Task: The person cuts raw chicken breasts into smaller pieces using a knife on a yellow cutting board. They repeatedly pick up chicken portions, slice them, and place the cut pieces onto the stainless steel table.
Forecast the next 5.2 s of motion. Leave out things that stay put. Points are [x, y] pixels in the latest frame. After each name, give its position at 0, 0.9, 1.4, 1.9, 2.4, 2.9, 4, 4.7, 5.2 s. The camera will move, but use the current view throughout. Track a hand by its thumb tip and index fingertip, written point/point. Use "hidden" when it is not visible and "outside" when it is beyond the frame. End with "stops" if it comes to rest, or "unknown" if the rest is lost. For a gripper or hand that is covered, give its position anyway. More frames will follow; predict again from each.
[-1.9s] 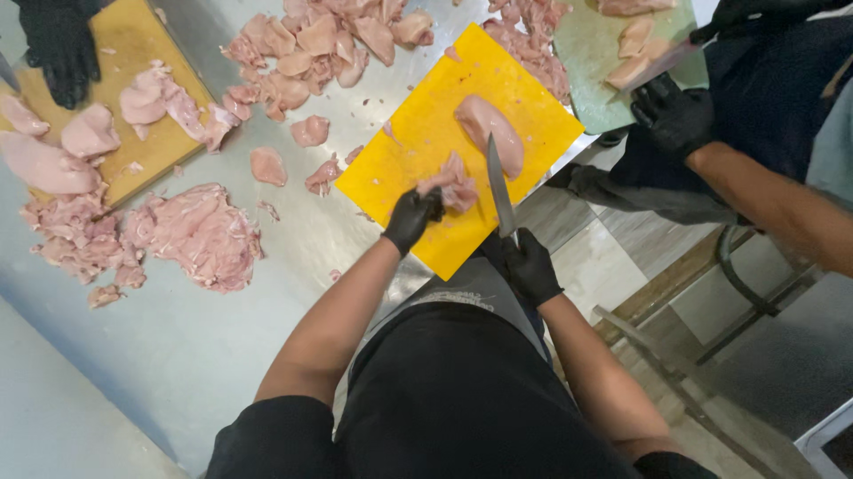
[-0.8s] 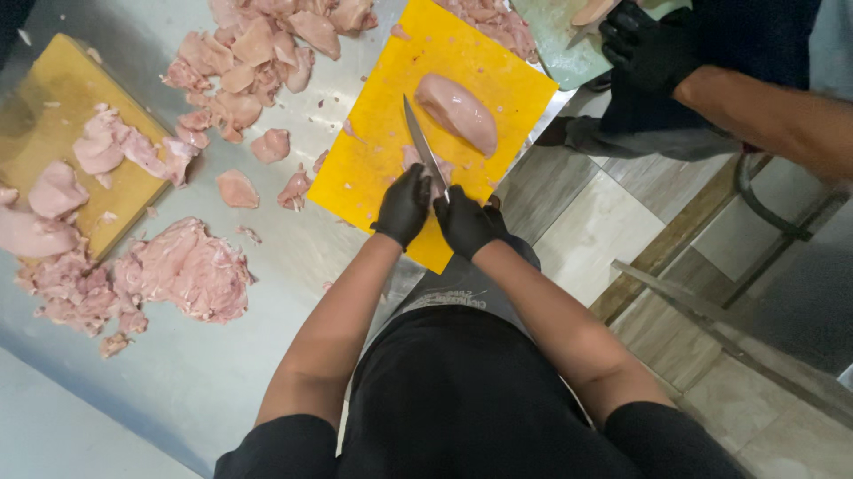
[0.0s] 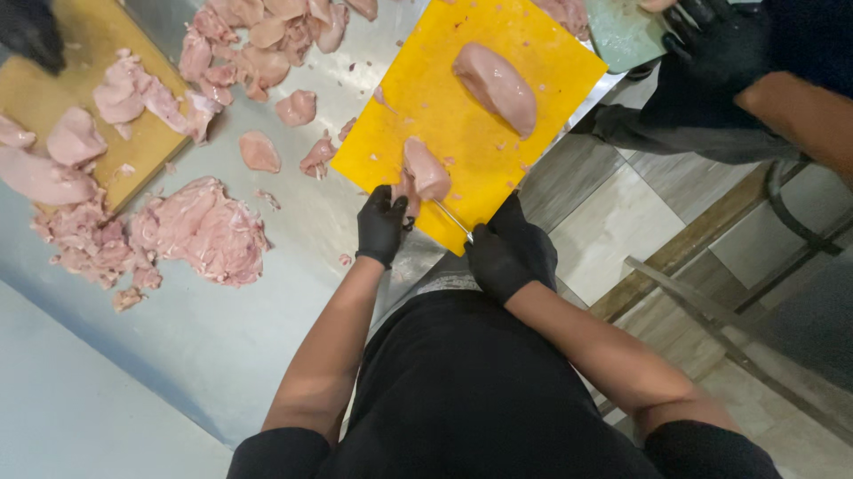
kitchen knife: [449, 216] [479, 220] [559, 211] [523, 174] [490, 170] [501, 116] [484, 171] [477, 177] [482, 218]
partly cut chicken breast: [426, 170] [426, 170] [438, 188] [449, 169] [421, 135] [455, 123] [479, 163] [481, 161] [472, 163]
raw chicken slice: [407, 197] [274, 74] stops
left hand: [405, 200]/[400, 195] [288, 143]/[299, 131] [438, 192]/[430, 177] [453, 165]/[448, 150] [395, 151]/[388, 149] [466, 120]/[461, 139] [453, 157]/[444, 159] [457, 161]/[446, 160] [444, 151]/[436, 156]
right hand: [465, 245]/[473, 241] [501, 249]/[492, 206] [576, 249]/[583, 243] [539, 217]/[546, 215] [508, 212]/[518, 202] [517, 162]/[521, 168] [495, 210]/[509, 211] [486, 218]/[496, 216] [502, 259]/[506, 226]

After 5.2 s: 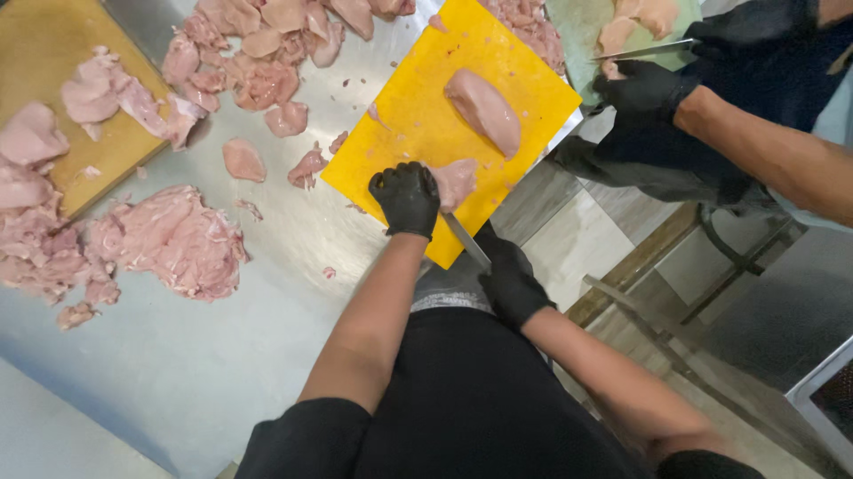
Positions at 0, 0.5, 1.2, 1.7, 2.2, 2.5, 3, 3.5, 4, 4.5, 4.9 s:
kitchen knife: [462, 236] [507, 225] [430, 195] [436, 193] [489, 203] [479, 204] [439, 167] [445, 198] [456, 220] [506, 246] [447, 187]
partly cut chicken breast: [453, 182] [449, 178] [449, 178] [449, 178] [446, 186] [448, 184] [447, 179] [442, 172] [447, 177] [448, 180] [389, 58]
raw chicken slice: hidden [397, 173] [394, 193] [369, 200] [272, 79] stops
left hand: [426, 171]/[417, 175] [389, 171]/[384, 163] [383, 190]/[381, 183] [357, 193]/[358, 184] [429, 186]/[422, 182] [443, 180]/[435, 180] [438, 182]/[427, 182] [431, 183]/[419, 179] [430, 168]/[420, 170] [432, 172]/[427, 161] [404, 190]/[410, 180]
right hand: [483, 275]/[485, 243] [531, 270]/[541, 249] [458, 225]/[458, 224] [462, 235]/[474, 226] [506, 232]/[511, 240] [498, 236]/[502, 242] [458, 201]/[468, 210] [458, 234]/[468, 225] [468, 257]/[473, 236] [531, 282]/[541, 276] [479, 240]/[485, 223]

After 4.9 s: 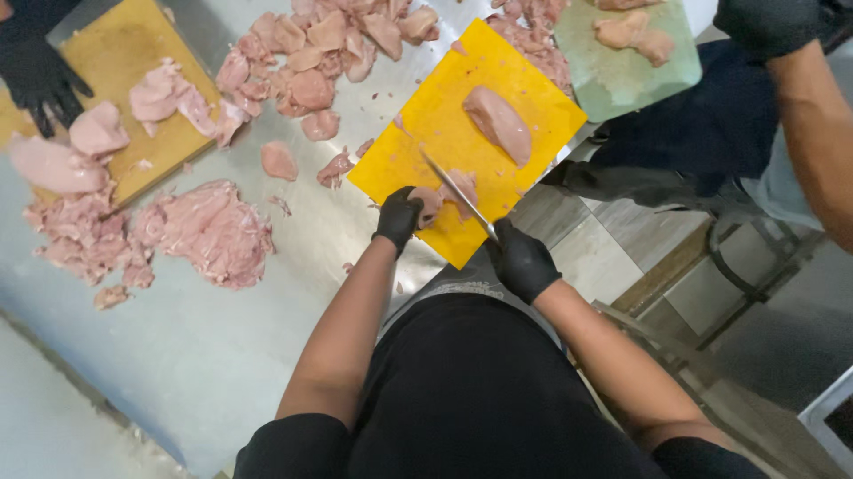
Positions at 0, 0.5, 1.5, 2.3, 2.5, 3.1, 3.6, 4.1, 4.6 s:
kitchen knife: [461, 197] [463, 198] [532, 232] [488, 200] [488, 193] [500, 203] [510, 196] [494, 211] [492, 194]
large raw chicken breast: [498, 124] [498, 124] [491, 141] [457, 176] [460, 173] [433, 156] [456, 164] stops
raw chicken slice: [425, 205] [390, 218] hidden hidden hidden hidden hidden hidden hidden
left hand: [419, 201]/[426, 192] [378, 213]/[392, 213] [472, 125]/[472, 117] [412, 207]/[405, 198] [455, 196]/[430, 163] [418, 139]/[395, 144] [450, 158]/[438, 136] [440, 176]/[435, 171] [429, 169]/[416, 165]
right hand: [490, 247]/[496, 232] [490, 240]/[498, 224] [552, 269]/[557, 264] [510, 234]/[512, 244] [507, 229]/[509, 237] [518, 238]/[521, 245] [523, 237]/[524, 241] [517, 252]/[526, 246] [521, 229]/[526, 222]

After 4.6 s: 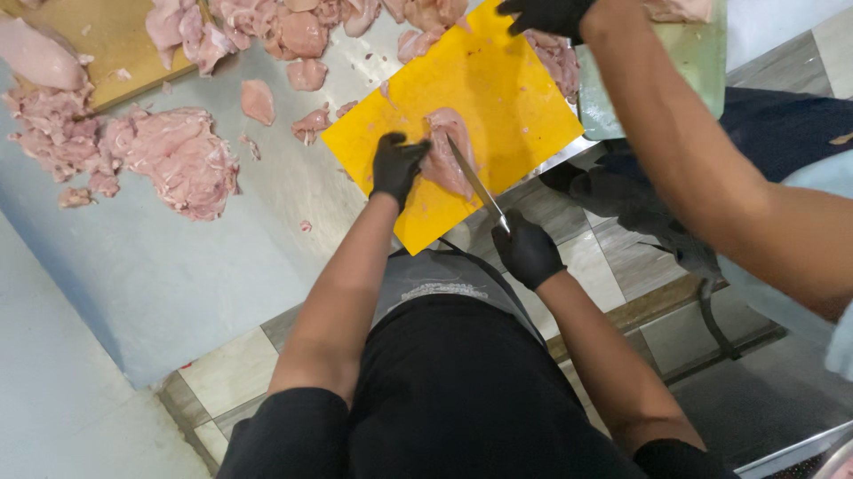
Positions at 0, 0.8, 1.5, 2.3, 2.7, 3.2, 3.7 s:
kitchen knife: [477, 186] [453, 187] [437, 192] [485, 249] [486, 253] [494, 238] [463, 195]
large raw chicken breast: [449, 152] [444, 158] [445, 163] [442, 158] [436, 161] [431, 150] [442, 150]
left hand: [423, 145]/[412, 138] [417, 177]/[407, 153] [425, 189]/[420, 173] [406, 76]/[373, 22] [432, 156]/[433, 149] [414, 174]/[406, 153] [429, 164]/[417, 147]
right hand: [496, 230]/[504, 223] [470, 228]/[478, 222] [446, 221]/[458, 210] [506, 285]/[514, 277] [509, 291]/[517, 279] [512, 274]/[513, 268] [482, 236]/[488, 233]

